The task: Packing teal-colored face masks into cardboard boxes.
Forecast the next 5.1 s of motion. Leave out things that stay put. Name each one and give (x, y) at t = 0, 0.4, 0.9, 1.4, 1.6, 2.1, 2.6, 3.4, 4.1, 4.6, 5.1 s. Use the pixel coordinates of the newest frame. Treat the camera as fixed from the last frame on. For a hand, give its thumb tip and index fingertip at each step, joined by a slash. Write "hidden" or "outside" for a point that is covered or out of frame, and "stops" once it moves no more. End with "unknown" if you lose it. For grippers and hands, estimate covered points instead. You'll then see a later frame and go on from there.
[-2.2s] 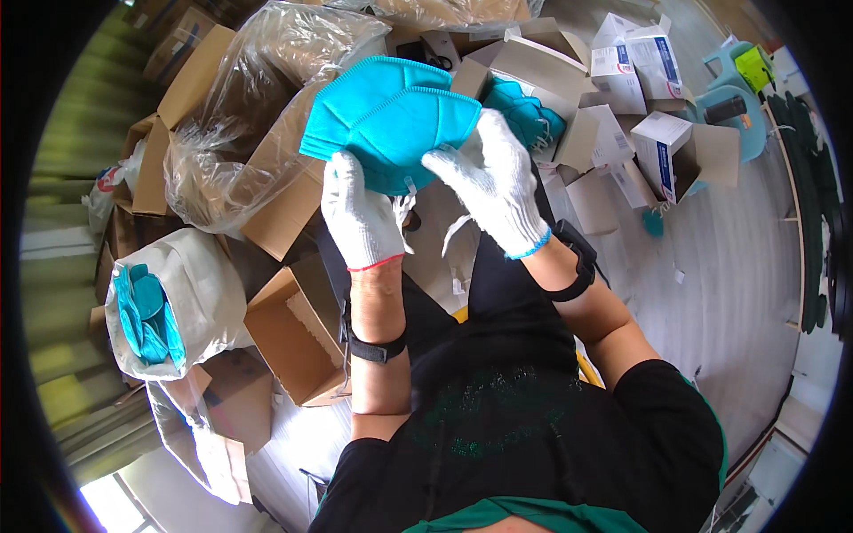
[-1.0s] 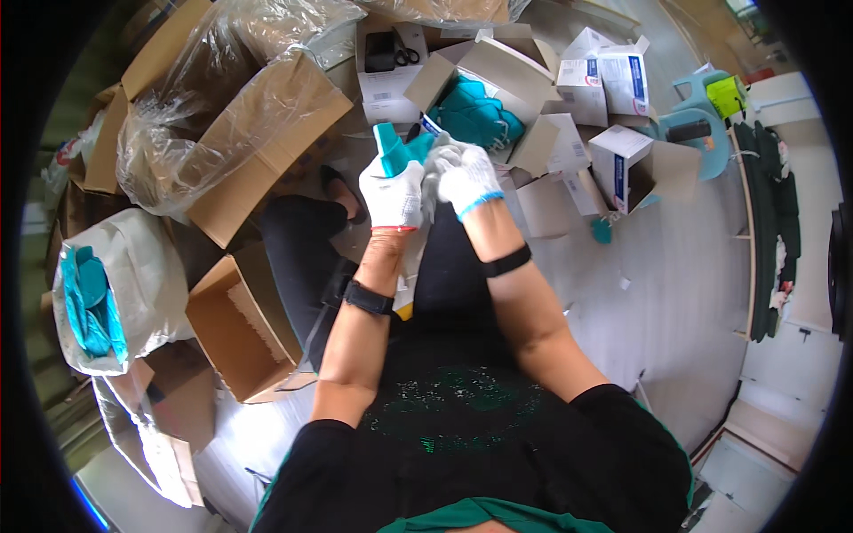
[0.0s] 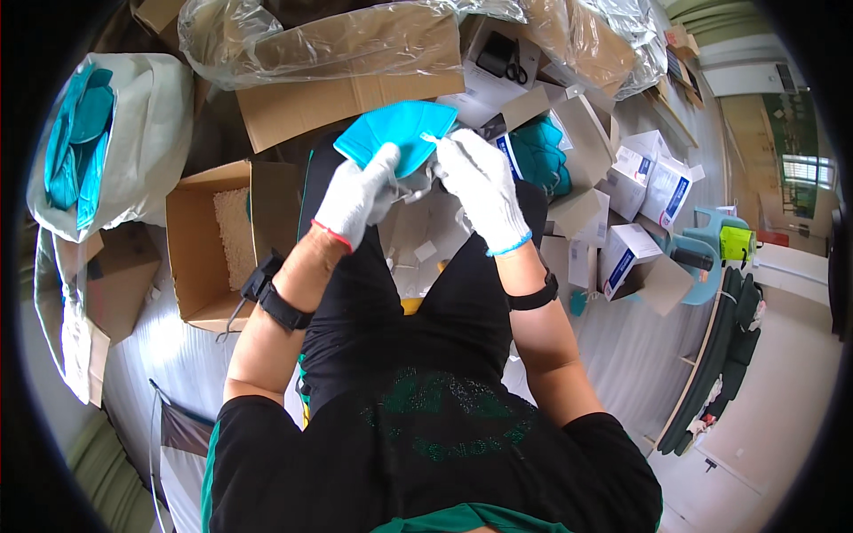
bunch of teal face masks: (397, 133) (419, 149) (362, 175) (381, 207) (407, 211) (353, 175) (382, 164) (429, 134) (422, 173) (423, 204) (428, 187)
bundle of white elastic straps: (437, 173) (435, 201) (426, 243) (419, 280) (445, 288) (523, 286) (402, 229) (430, 215) (444, 210) (448, 223) (453, 169)
left hand: (391, 146)/(403, 154) (398, 140)/(399, 163) (347, 154)/(324, 174) (334, 151)/(323, 166) (351, 146)/(339, 162) (321, 143)/(315, 165) (341, 151)/(355, 179) (409, 141)/(440, 157) (413, 179)/(410, 166) (425, 168)/(405, 178) (443, 192)/(432, 202)
right hand: (444, 152)/(435, 160) (429, 224)/(421, 204) (336, 234)/(341, 237) (416, 277)/(417, 290) (465, 295)/(457, 310) (520, 269)/(526, 278) (423, 171)/(398, 172) (420, 203)/(416, 196) (453, 195)/(442, 198) (469, 186)/(460, 200) (441, 168)/(440, 174)

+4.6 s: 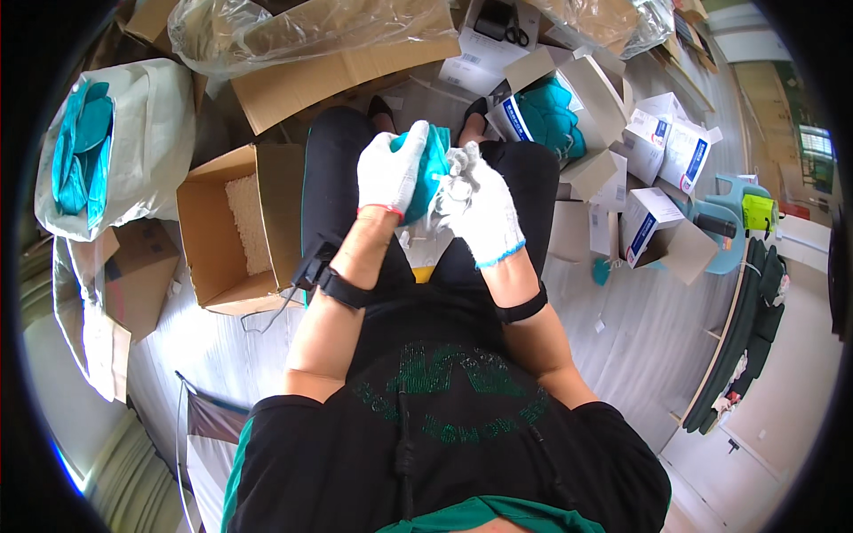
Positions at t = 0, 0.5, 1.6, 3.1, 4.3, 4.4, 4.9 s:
bunch of teal face masks: (426, 167) (432, 152) (348, 200) (282, 247) hidden hidden hidden
bundle of white elastic straps: (453, 184) (459, 134) (394, 102) (455, 132) (443, 116) (445, 126) (470, 115)
left hand: (425, 131)/(407, 143) (446, 153)/(436, 164) (366, 185)/(355, 172) (259, 236)/(267, 229) (279, 136)/(281, 99) (361, 153)/(364, 100) (437, 161)/(433, 167)
right hand: (472, 146)/(464, 159) (446, 133)/(446, 139) (416, 42)/(408, 75) (475, 113)/(455, 114) (476, 71)/(450, 77) (472, 76)/(442, 80) (494, 100)/(468, 96)

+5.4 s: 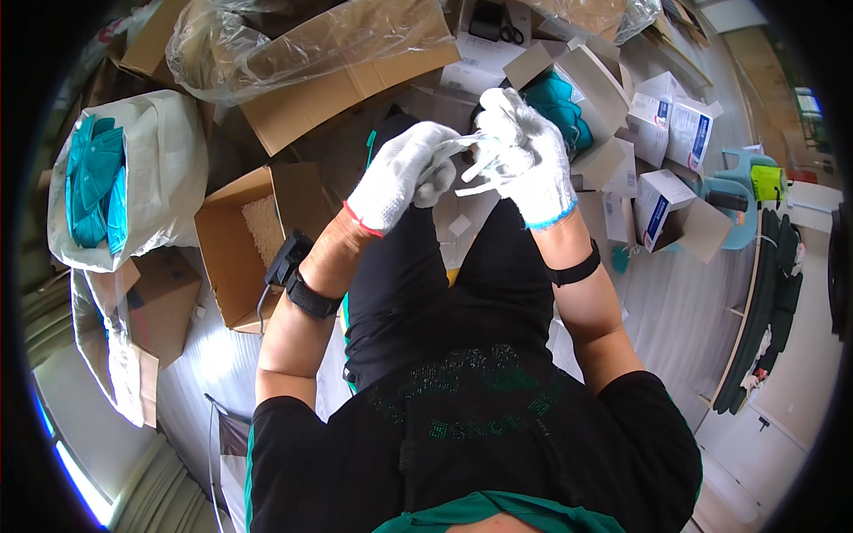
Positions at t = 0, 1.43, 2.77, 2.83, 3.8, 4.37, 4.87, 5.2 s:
bundle of white elastic straps: (490, 149) (466, 234) (569, 168) (566, 167) (576, 233) (560, 180) (556, 176) (543, 186)
left hand: (434, 128)/(460, 143) (452, 252)/(441, 261) (472, 141)/(483, 156) (492, 134)/(505, 154) (283, 145)/(276, 166) (465, 174)/(477, 185) (542, 191)/(532, 187) (534, 183)/(521, 199)
right hand: (514, 98)/(513, 112) (458, 264)/(467, 251) (566, 182)/(564, 200) (565, 188)/(561, 200) (586, 247)/(590, 259) (579, 144)/(561, 147) (548, 149)/(534, 157) (538, 191)/(538, 207)

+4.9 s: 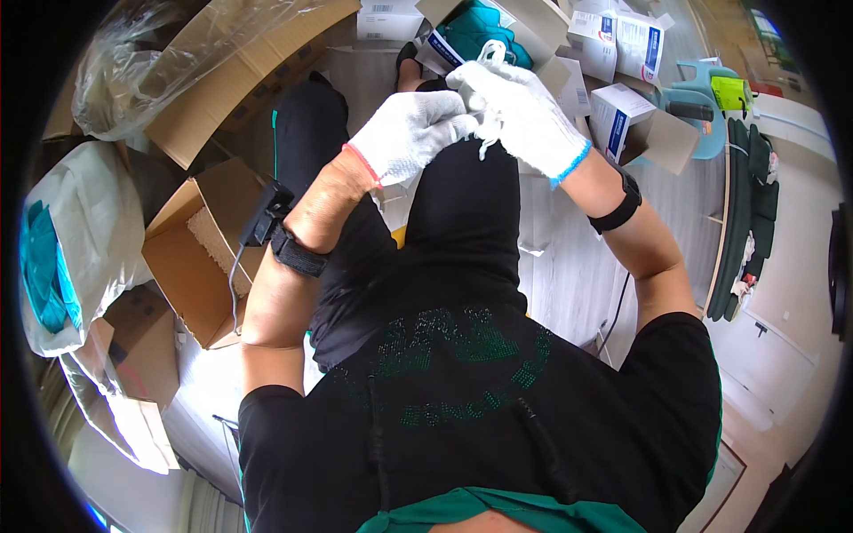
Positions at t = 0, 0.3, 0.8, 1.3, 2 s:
bundle of white elastic straps: (488, 107) (472, 121) (639, 67) (473, 79) (457, 259)
left hand: (474, 127)/(463, 124) (459, 120)/(450, 141) (373, 158)/(365, 191) (470, 133)/(466, 147) (401, 292)/(393, 307)
right hand: (472, 77)/(458, 90) (466, 129)/(472, 146) (614, 60)/(593, 71) (511, 53)/(496, 48) (468, 261)/(482, 245)

